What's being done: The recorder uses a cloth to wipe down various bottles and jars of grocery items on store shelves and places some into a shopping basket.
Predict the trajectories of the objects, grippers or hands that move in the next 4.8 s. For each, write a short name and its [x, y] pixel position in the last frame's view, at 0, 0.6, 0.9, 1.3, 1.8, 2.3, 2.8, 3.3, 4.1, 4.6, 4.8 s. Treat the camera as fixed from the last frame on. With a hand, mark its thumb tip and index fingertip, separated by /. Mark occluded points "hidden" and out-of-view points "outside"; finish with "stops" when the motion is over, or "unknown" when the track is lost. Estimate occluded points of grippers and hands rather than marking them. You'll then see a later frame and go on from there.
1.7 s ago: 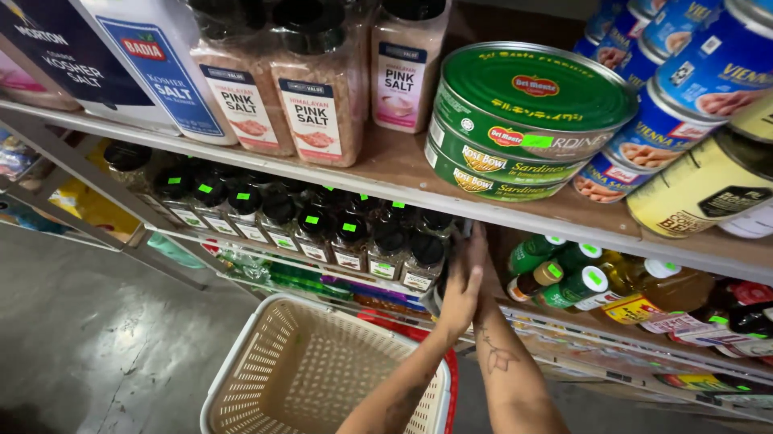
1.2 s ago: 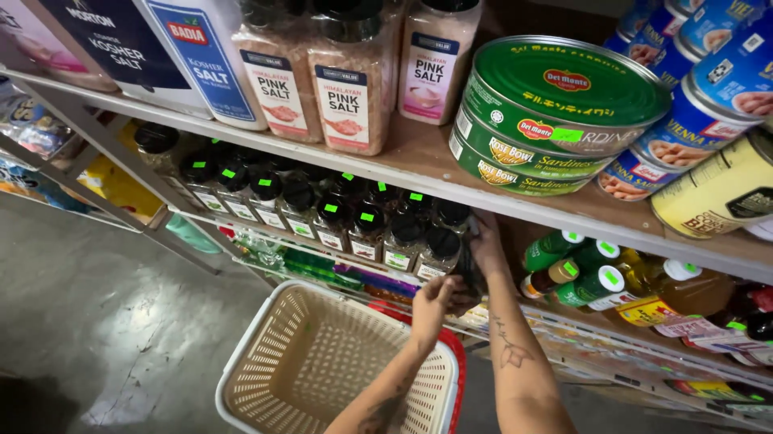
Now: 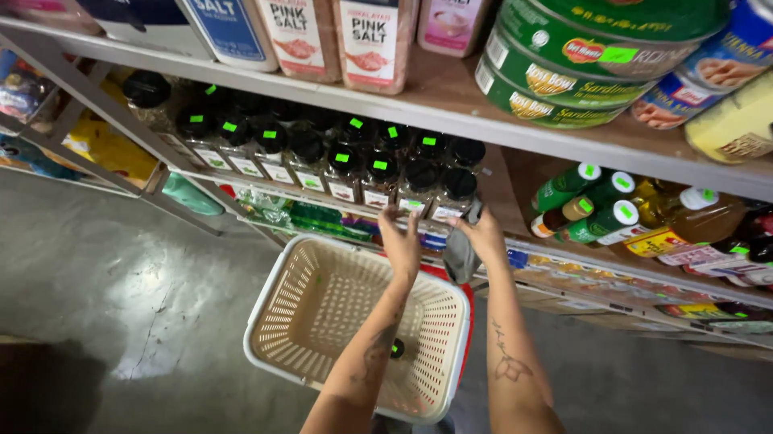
grey cloth: [460, 251] [401, 346] [391, 343] [379, 334] [463, 259] [520, 332] [653, 342] [646, 357] [588, 348] [590, 321] [577, 316]
yellow pepper jar with black lid: [396, 348] [395, 318] [378, 338] [370, 334] [402, 296] [527, 286] [582, 347] [641, 372] [595, 329] [563, 364] [541, 315]
left hand: [415, 213]/[396, 210] [390, 304]/[388, 312] [389, 329]/[381, 329] [376, 349]/[369, 320] [408, 333]/[396, 278] [502, 288]/[489, 248] [593, 364]/[528, 274] [648, 368]/[580, 279] [565, 300]/[550, 264] [565, 315]/[532, 283] [530, 297]/[510, 271]
right hand: [445, 222]/[469, 206] [400, 323]/[404, 308] [384, 350]/[386, 331] [376, 345]/[383, 315] [472, 272]/[481, 255] [490, 341]/[510, 321] [725, 375]/[690, 314] [637, 374]/[655, 345] [596, 316]/[601, 287] [612, 298]/[586, 285] [531, 339]/[542, 312]

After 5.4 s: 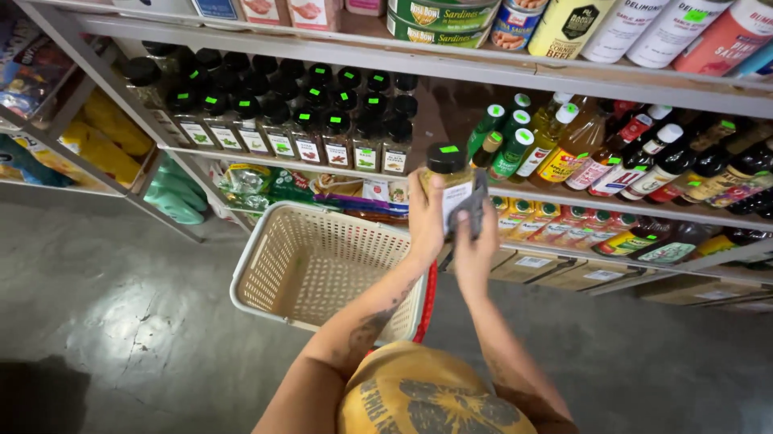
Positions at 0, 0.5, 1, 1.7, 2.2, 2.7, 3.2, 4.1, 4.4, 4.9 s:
grey cloth: [471, 207] [461, 196] [462, 221] [461, 217] [452, 189] [447, 197] [443, 180] [456, 201] [474, 254] [426, 241]
yellow pepper jar with black lid: [449, 188] [442, 186] [444, 192] [435, 189] [431, 171] [419, 170] [430, 199] [443, 187] [448, 230] [402, 254]
left hand: [441, 175]/[431, 165] [431, 176]/[431, 187] [429, 170]/[424, 163] [410, 158]/[413, 160] [421, 151]/[429, 163] [396, 153]/[418, 177] [415, 167]/[413, 164] [455, 212]/[439, 173] [455, 248]/[426, 197] [418, 281]/[384, 232]
right hand: [462, 211]/[480, 194] [452, 205]/[467, 181] [461, 209]/[471, 190] [451, 204]/[468, 184] [426, 215]/[437, 188] [428, 225]/[439, 201] [441, 193]/[453, 164] [453, 212]/[457, 197] [471, 208]/[465, 199] [438, 239]/[438, 225]

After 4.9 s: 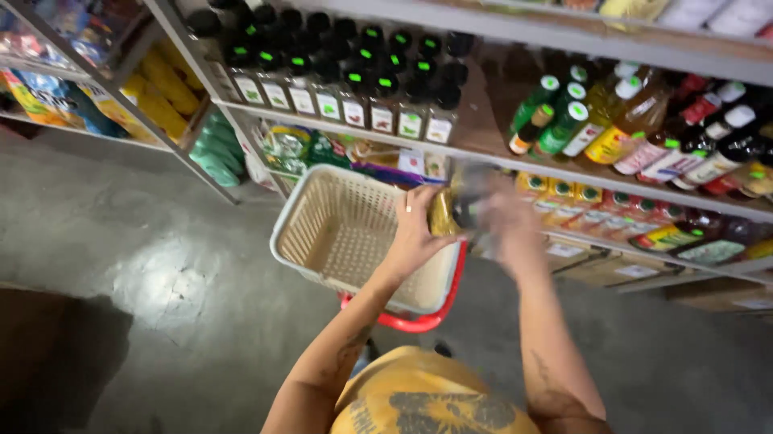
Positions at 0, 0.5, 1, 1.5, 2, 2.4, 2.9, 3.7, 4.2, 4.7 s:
grey cloth: [481, 199] [392, 178] [448, 226] [524, 323] [592, 272] [562, 215] [521, 187] [497, 162] [488, 156] [483, 150]
yellow pepper jar with black lid: [453, 212] [365, 208] [377, 214] [443, 220] [552, 192] [583, 176] [556, 126] [484, 110] [477, 99] [479, 94]
white plastic shopping basket: [366, 239] [366, 239] [366, 239] [450, 271] [484, 272] [477, 273] stops
red plastic basket: [432, 318] [432, 318] [432, 318] [441, 335] [480, 332] [486, 182] stops
left hand: [466, 240]/[437, 188] [398, 237]/[366, 187] [402, 248]/[375, 196] [454, 256]/[428, 203] [550, 227]/[514, 183] [556, 181]/[531, 158] [544, 151]/[516, 115] [444, 119]/[427, 122] [450, 117]/[429, 123] [439, 113]/[425, 116]
right hand: [494, 198]/[495, 183] [406, 165]/[404, 167] [452, 214]/[458, 211] [531, 308]/[550, 312] [589, 276]/[600, 283] [572, 204]/[562, 193] [513, 169]/[537, 141] [476, 141]/[496, 123] [468, 132]/[488, 117] [469, 127]/[487, 109]

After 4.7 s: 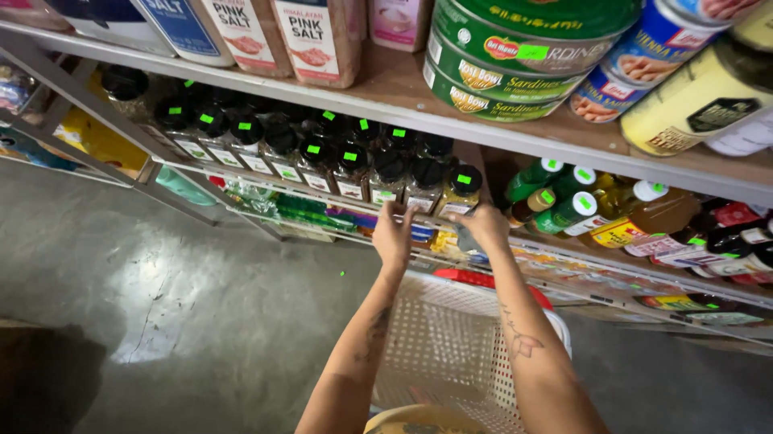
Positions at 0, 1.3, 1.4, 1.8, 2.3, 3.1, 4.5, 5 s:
grey cloth: [469, 239] [546, 258] [568, 268] [564, 261] [552, 263] [512, 294] [492, 248] [512, 237]
small dark bottle with gold cap: [529, 209] [530, 231] [536, 237] [534, 253] [537, 260] [522, 253] [493, 204] [501, 200]
left hand: [417, 206]/[401, 207] [526, 258]/[528, 211] [536, 267]/[527, 222] [543, 280]/[530, 238] [540, 250]/[533, 234] [522, 253]/[528, 232] [504, 208]/[505, 179] [512, 206]/[515, 174]
right hand: [452, 214]/[473, 191] [536, 239]/[555, 207] [549, 251]/[581, 210] [561, 250]/[567, 243] [558, 275]/[559, 253] [500, 276]/[522, 253] [496, 228]/[502, 215] [523, 213]/[526, 208]

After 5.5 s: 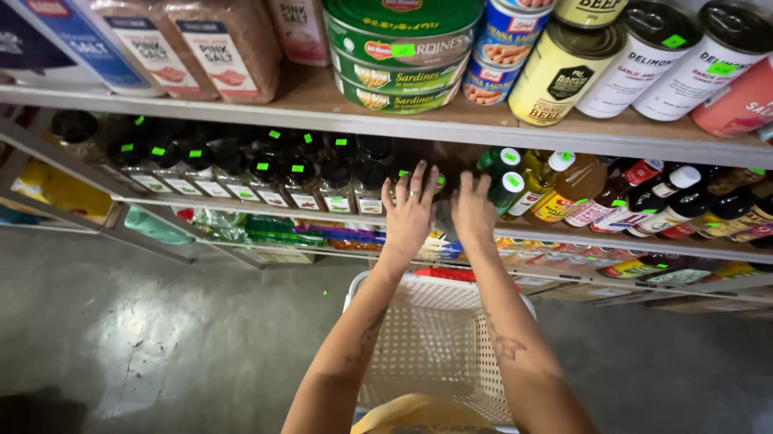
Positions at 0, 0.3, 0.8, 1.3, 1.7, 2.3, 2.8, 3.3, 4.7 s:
grey cloth: [444, 219] [488, 298] [492, 282] [496, 334] [417, 332] [442, 340] [457, 226] [443, 213] [431, 331]
green bottle with white cap: [471, 181] [482, 255] [488, 286] [473, 320] [395, 352] [384, 348] [393, 265] [395, 249] [431, 313]
left hand: [433, 205]/[436, 174] [463, 279]/[469, 224] [473, 267]/[481, 267] [471, 285]/[447, 256] [391, 310]/[384, 276] [415, 287]/[404, 256] [454, 246]/[429, 187] [450, 241]/[429, 182] [434, 279]/[435, 261]
right hand: [455, 197]/[466, 175] [481, 260]/[488, 229] [480, 281]/[508, 249] [470, 351]/[484, 304] [408, 350]/[433, 309] [449, 342]/[453, 327] [450, 192]/[457, 184] [447, 179]/[445, 177] [423, 315]/[457, 275]

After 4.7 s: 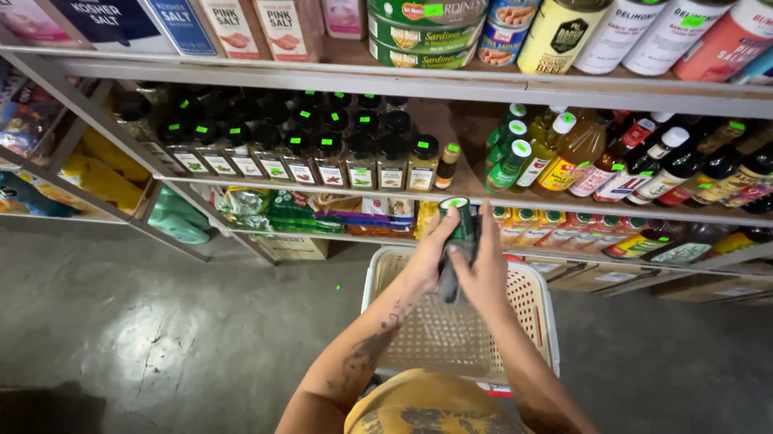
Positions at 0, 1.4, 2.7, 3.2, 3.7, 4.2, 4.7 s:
grey cloth: [454, 265] [467, 200] [494, 218] [467, 208] [466, 205] [464, 201] [514, 172]
green bottle with white cap: [458, 229] [421, 242] [510, 168] [475, 146] [462, 143] [456, 138] [460, 130]
left hand: [457, 211]/[455, 206] [437, 211]/[422, 192] [520, 180]/[524, 130] [486, 146]/[478, 124] [485, 131]/[455, 113] [475, 137]/[453, 117] [503, 157]/[507, 144]
right hand: [446, 254]/[476, 212] [452, 188]/[463, 170] [486, 200]/[514, 186] [465, 186]/[482, 168] [458, 183]/[466, 157] [456, 182]/[461, 159] [505, 181]/[521, 140]

